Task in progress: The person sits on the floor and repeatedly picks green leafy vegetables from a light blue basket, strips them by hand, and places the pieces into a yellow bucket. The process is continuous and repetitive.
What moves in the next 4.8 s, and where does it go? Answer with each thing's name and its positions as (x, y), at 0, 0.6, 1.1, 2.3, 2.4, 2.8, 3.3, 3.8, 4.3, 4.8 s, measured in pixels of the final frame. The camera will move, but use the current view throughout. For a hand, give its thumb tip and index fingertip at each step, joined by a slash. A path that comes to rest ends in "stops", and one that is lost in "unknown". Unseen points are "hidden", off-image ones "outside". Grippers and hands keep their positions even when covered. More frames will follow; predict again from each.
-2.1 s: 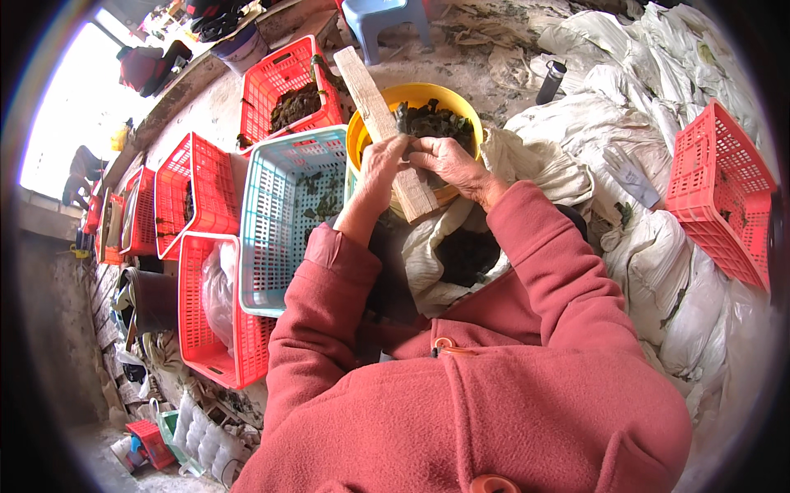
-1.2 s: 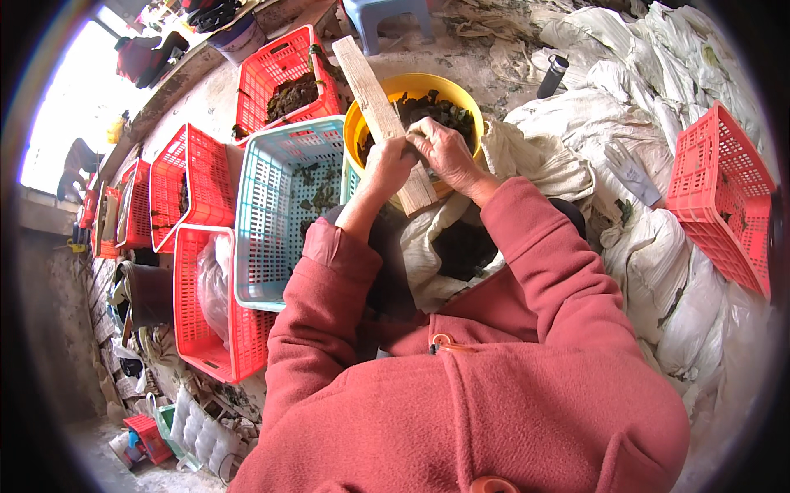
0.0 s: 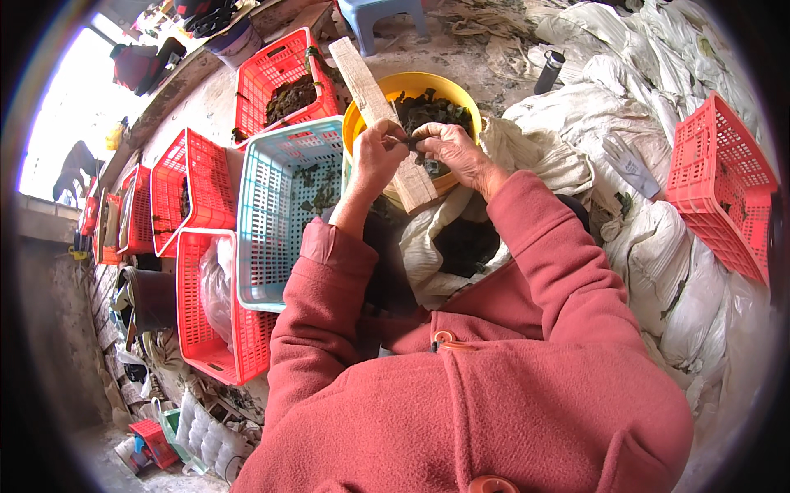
short dark green seaweed strip: (410, 143) (407, 142) (412, 142) (414, 129) (415, 129) (407, 136) (427, 136) hidden hidden hidden
left hand: (402, 146)/(400, 136) (405, 150)/(410, 137) (409, 146)/(406, 144) (407, 141)/(407, 131) (407, 140)/(407, 131) (393, 134)/(390, 129) (432, 149)/(427, 134) (401, 143)/(401, 138) (351, 111)/(350, 114) (381, 116)/(388, 110)
right hand: (417, 143)/(410, 140) (413, 143)/(412, 136) (415, 145)/(412, 143) (421, 137)/(416, 128) (420, 137)/(416, 128) (414, 148)/(409, 130) (424, 137)/(421, 143) (427, 137)/(422, 138) (435, 101)/(433, 105) (431, 102)/(422, 102)

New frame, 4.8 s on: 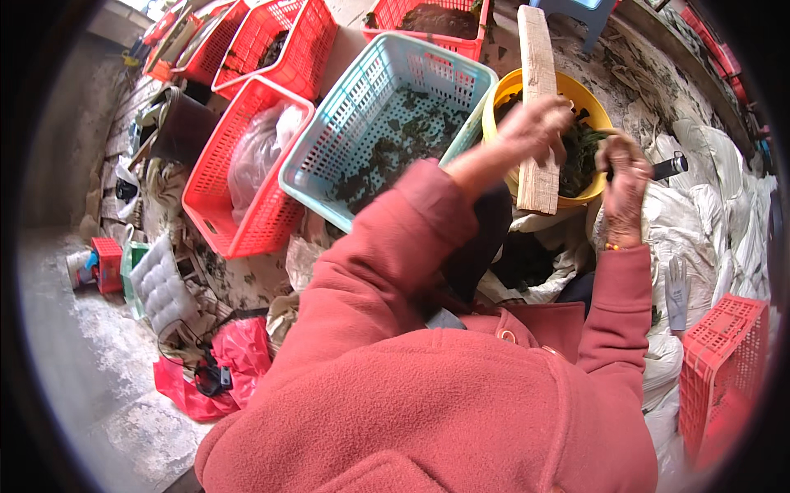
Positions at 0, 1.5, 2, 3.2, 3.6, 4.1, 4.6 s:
long green seaweed strip: hidden hidden (372, 129) (434, 87) (404, 100) (431, 118) (511, 118)
left hand: (570, 115)/(569, 111) (409, 181)/(408, 179) (356, 104)/(363, 112) (433, 108)/(442, 86) (351, 108)/(354, 120) (370, 110)/(370, 110) (479, 102)/(483, 113)
right hand: (614, 140)/(605, 132) (602, 169)/(598, 164) (500, 119)/(489, 109) (450, 85)/(435, 88) (483, 98)/(482, 99) (522, 103)/(516, 100) (595, 109)/(587, 106)

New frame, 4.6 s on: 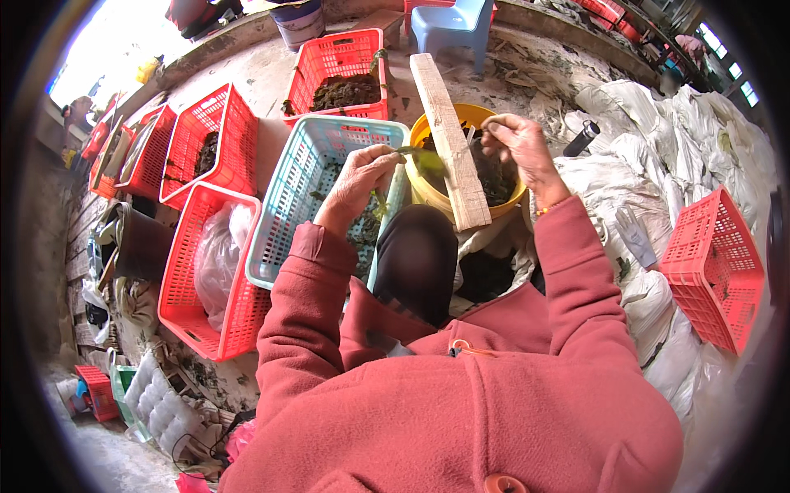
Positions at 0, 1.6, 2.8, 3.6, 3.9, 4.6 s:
long green seaweed strip: (427, 160) (509, 150) (434, 153) hidden hidden hidden
left hand: (397, 157)/(403, 164) (381, 136)/(387, 136) (415, 124)/(417, 114) (325, 196)/(318, 192) (372, 280)/(346, 265) (375, 244)/(377, 208)
right hand: (490, 124)/(484, 125) (523, 153)/(515, 149) (439, 167)/(435, 163) (527, 175)/(521, 169) (524, 182)/(519, 176) (530, 186)/(527, 181)

